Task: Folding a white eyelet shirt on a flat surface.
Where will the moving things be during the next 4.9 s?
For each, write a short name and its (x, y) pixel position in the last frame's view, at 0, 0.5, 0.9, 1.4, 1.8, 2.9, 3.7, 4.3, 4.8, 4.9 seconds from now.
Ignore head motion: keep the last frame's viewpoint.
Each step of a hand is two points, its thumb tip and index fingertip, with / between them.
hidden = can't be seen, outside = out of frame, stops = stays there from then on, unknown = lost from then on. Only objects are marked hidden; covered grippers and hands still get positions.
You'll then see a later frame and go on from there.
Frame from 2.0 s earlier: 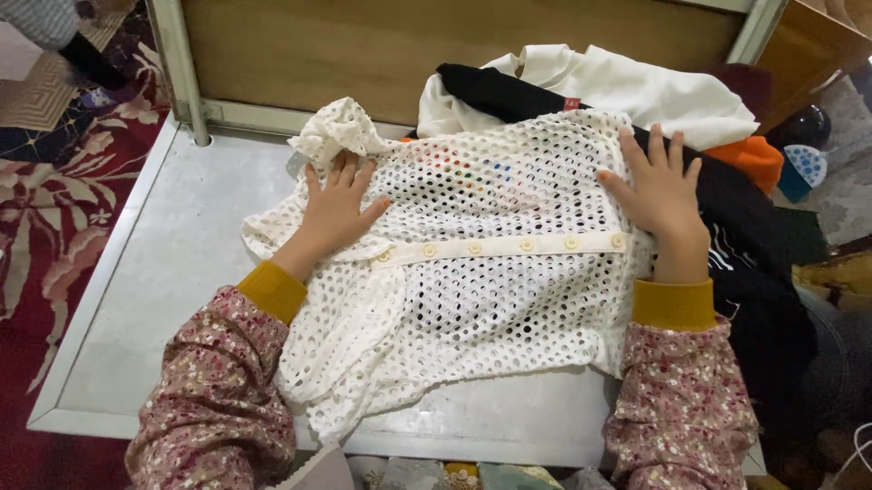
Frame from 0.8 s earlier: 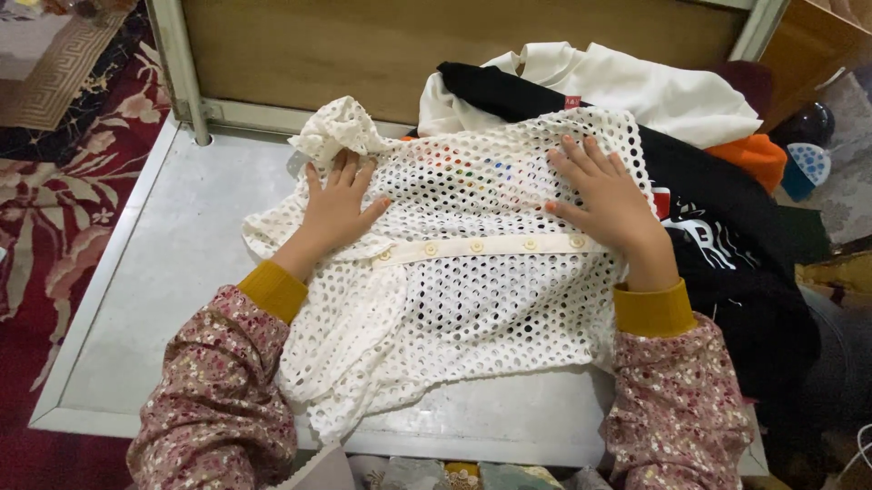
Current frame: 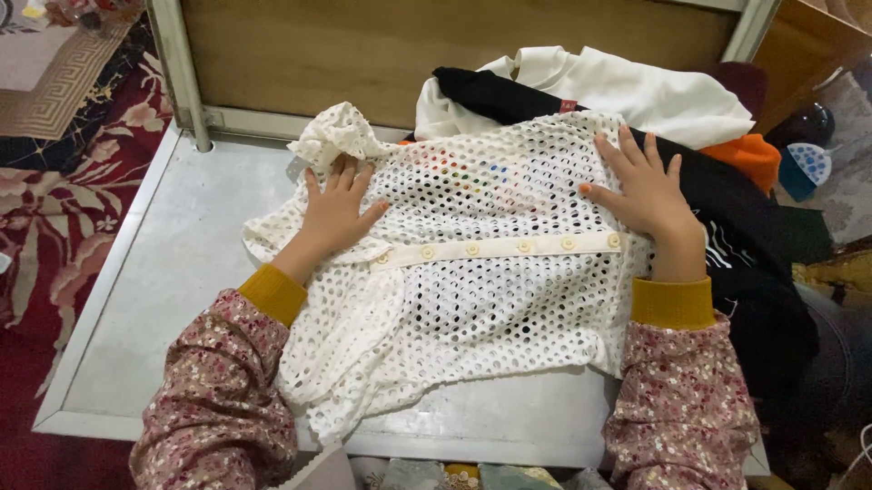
right hand: (579, 187)/(597, 139) (570, 177)/(591, 126) (515, 216)/(516, 168) (539, 202)/(551, 151) (576, 185)/(600, 137) (580, 182)/(602, 136) (579, 181)/(602, 135) (579, 180)/(601, 135) (543, 184)/(563, 126) (507, 205)/(515, 146)

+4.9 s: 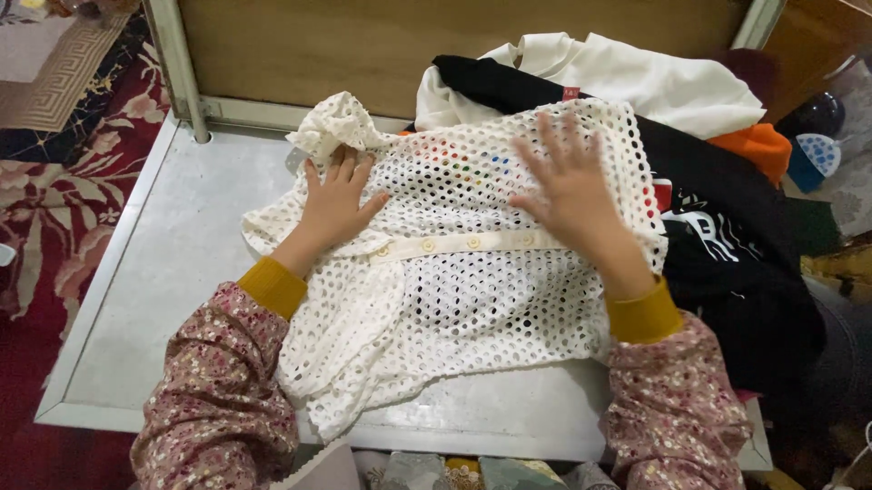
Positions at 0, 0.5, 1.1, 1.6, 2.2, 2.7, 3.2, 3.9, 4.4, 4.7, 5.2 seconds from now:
right hand: (509, 197)/(518, 136) (482, 227)/(481, 180) (484, 225)/(482, 180) (489, 224)/(488, 176) (535, 200)/(537, 154) (576, 192)/(582, 141) (573, 192)/(580, 141) (524, 205)/(522, 154) (541, 188)/(563, 137) (566, 181)/(593, 129) (525, 194)/(530, 140)

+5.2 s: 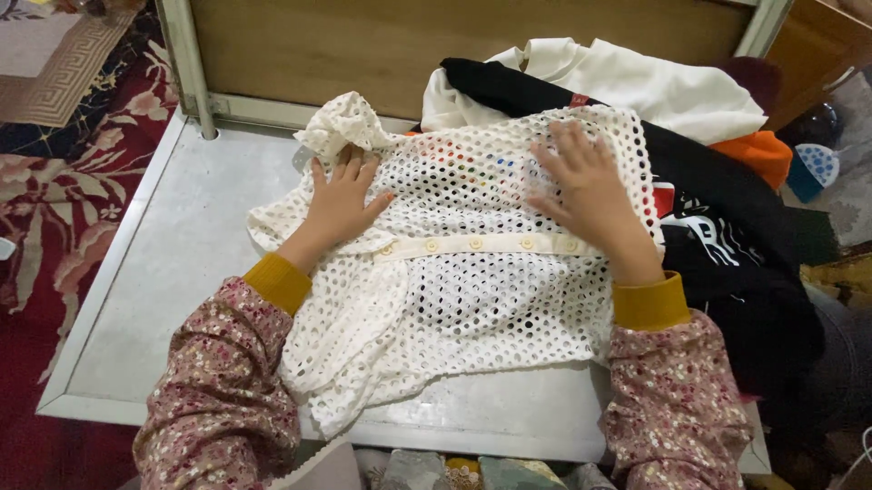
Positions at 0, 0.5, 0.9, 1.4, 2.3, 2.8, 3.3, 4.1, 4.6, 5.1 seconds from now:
left hand: (392, 195)/(376, 162) (392, 195)/(376, 161) (391, 195)/(376, 161) (391, 196)/(376, 160) (390, 196)/(375, 162) (363, 181)/(360, 154) (317, 383)/(286, 307) (231, 336)/(221, 310) (356, 371)/(339, 305) (265, 294)/(273, 279)
right hand: (530, 196)/(536, 143) (528, 198)/(549, 144) (582, 174)/(618, 129) (550, 181)/(570, 125) (546, 197)/(561, 145) (578, 212)/(585, 141) (593, 393)/(595, 333) (655, 359)/(639, 347) (696, 350)/(687, 348) (713, 323)/(704, 322)

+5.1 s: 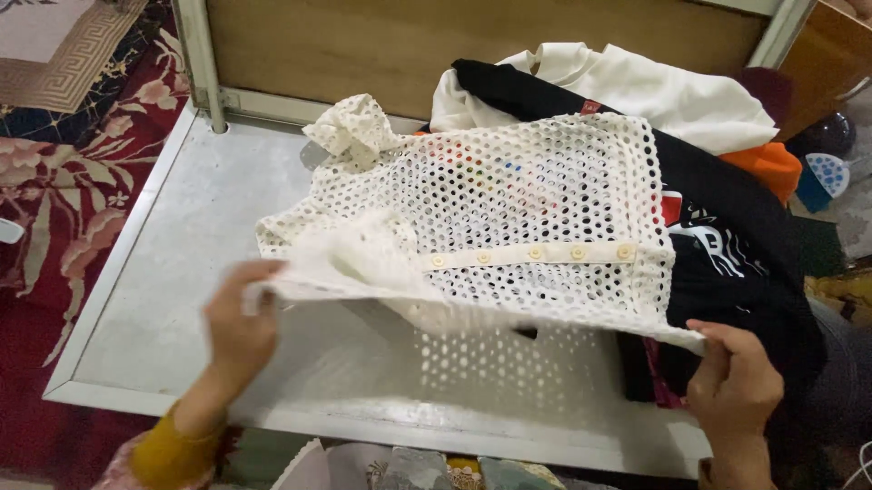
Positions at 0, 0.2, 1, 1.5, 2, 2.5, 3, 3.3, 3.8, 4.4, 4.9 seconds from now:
white eyelet shirt: (471, 249) (469, 251) (464, 267) (462, 267) (461, 269) (456, 273) (456, 275) (457, 273) (460, 270) (458, 271) (454, 264)
left hand: (269, 291)/(278, 276) (157, 316)/(174, 323) (414, 355)/(419, 292) (350, 382)/(313, 317) (331, 366)/(327, 314) (370, 215)/(363, 181) (362, 214)/(356, 176) (356, 211)/(354, 181) (304, 189)/(291, 186) (312, 193)/(298, 191) (248, 140)/(243, 152)
right hand: (717, 337)/(708, 335) (704, 350)/(693, 345) (501, 351)/(486, 303) (531, 357)/(527, 306) (547, 334)/(538, 287) (495, 226)/(495, 185) (533, 211)/(558, 165) (585, 186)/(608, 144) (618, 167)/(644, 176) (614, 160)/(634, 161) (659, 140)/(685, 135)

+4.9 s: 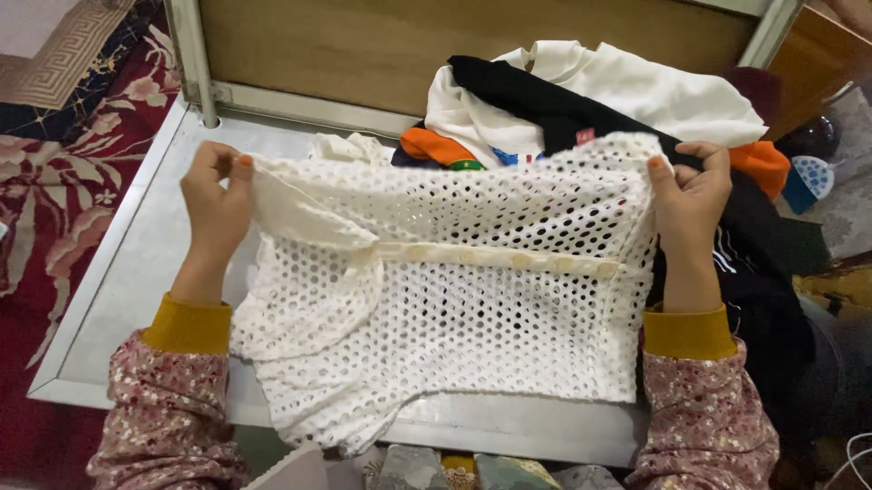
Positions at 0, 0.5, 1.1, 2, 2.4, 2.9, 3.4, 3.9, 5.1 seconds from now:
left hand: (246, 152)/(240, 163) (203, 125)/(194, 127) (287, 125)/(261, 129) (280, 179)/(282, 196) (293, 189)/(292, 163) (298, 179)/(285, 188) (310, 167)/(331, 144) (307, 170)/(310, 152) (301, 151)/(306, 126)
right hand: (655, 156)/(681, 152) (675, 155)/(672, 156) (659, 164)/(651, 158) (646, 171)/(638, 161) (642, 170)/(635, 162) (641, 171)/(631, 162) (632, 174)/(626, 164) (638, 174)/(631, 162) (633, 169)/(651, 140)

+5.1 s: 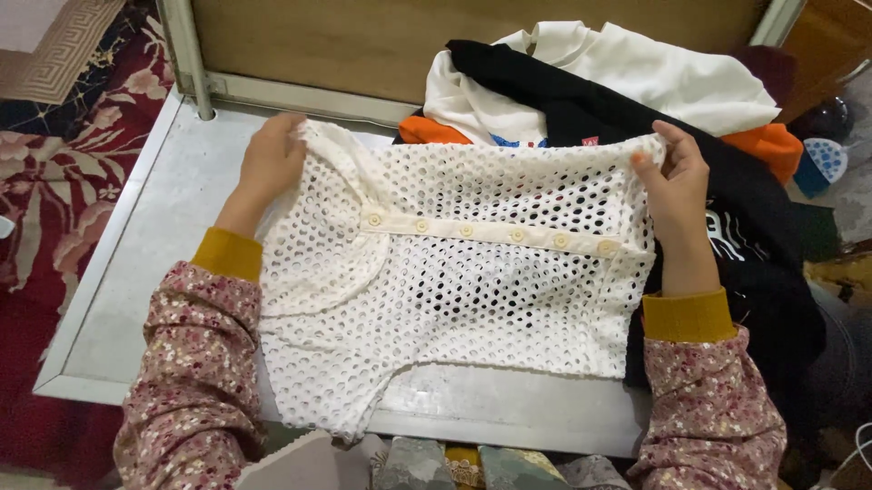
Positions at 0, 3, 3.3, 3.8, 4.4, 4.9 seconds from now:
white eyelet shirt: (452, 257) (429, 46) (435, 249) (427, 279) (423, 273) (420, 280)
left hand: (300, 141)/(304, 116) (73, 69)/(35, 49) (200, 336)/(199, 327) (189, 385)/(196, 379) (259, 351)/(250, 350) (288, 359)/(276, 337)
right hand: (636, 153)/(654, 124) (831, 141)/(826, 109) (683, 324)/(681, 318) (635, 383)/(623, 359) (603, 326)/(589, 308) (554, 350)/(556, 311)

